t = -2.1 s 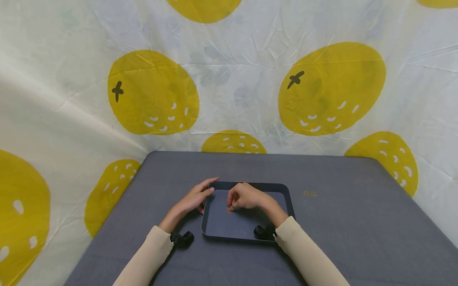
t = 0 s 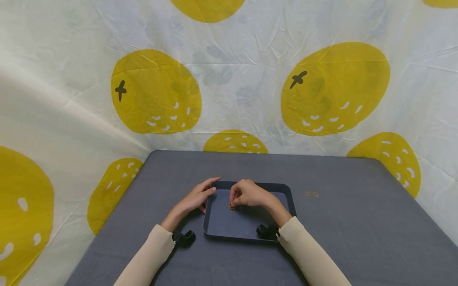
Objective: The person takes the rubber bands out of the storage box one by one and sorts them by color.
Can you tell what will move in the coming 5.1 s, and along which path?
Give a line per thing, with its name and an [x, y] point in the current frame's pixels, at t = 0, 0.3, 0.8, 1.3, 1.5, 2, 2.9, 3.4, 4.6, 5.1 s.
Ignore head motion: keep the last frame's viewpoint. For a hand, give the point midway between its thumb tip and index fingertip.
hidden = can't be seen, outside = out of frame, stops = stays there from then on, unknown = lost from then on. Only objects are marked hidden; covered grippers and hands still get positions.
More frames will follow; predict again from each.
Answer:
yellow rubber band: [232, 207] [232, 206] [232, 205] [235, 199] [241, 198] [258, 194] [300, 188] [313, 189] [323, 195] [323, 194]
right hand: [236, 206] [235, 206] [235, 204] [240, 202] [246, 200] [264, 197] [306, 190] [319, 188] [329, 197] [330, 196]

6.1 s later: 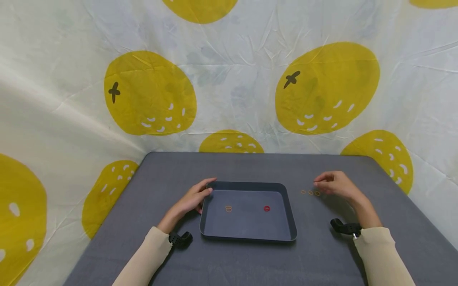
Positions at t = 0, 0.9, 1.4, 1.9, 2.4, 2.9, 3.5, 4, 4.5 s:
right hand: [319, 184] [315, 182] [312, 181] [303, 179] [287, 176] [276, 175] [270, 177] [267, 180] [266, 181]

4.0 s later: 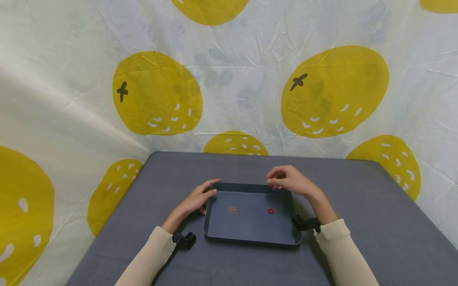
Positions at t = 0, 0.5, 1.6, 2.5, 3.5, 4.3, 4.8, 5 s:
right hand: [272, 183] [271, 184] [269, 188] [268, 189] [253, 196] [234, 202] [235, 207] [236, 209]

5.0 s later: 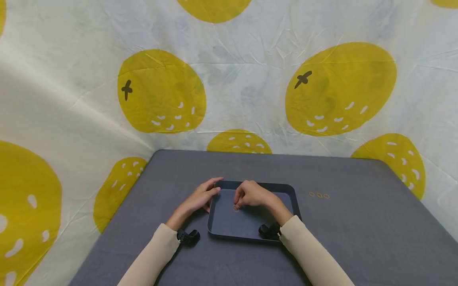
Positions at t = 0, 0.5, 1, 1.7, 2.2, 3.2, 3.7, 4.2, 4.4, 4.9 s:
yellow rubber band: [236, 208] [236, 206] [240, 200] [263, 189] [281, 187] [306, 182] [317, 179] [325, 185] [331, 190] [337, 195]
right hand: [240, 207] [241, 206] [245, 201] [270, 192] [288, 189] [313, 184] [324, 181] [332, 187] [338, 191] [343, 197]

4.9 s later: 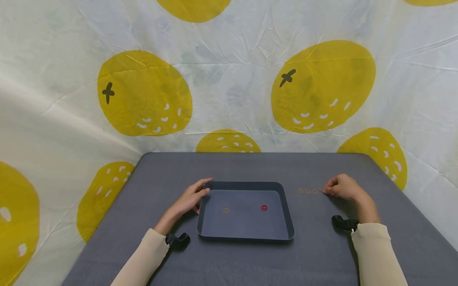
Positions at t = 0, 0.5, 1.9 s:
right hand: [330, 193] [331, 193] [302, 181]

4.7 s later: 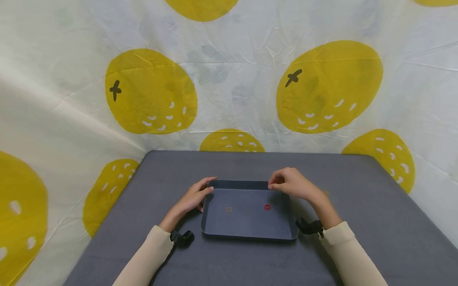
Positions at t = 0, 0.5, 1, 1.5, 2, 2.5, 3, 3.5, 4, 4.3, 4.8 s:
yellow rubber band: [230, 209] [230, 209] [230, 209] [230, 209] [230, 209] [230, 209] [229, 209] [232, 204] [249, 195] [256, 194] [265, 192]
right hand: [274, 189] [259, 194] [238, 198] [233, 205] [233, 206] [231, 205] [232, 210] [235, 204] [251, 195] [260, 193] [270, 193]

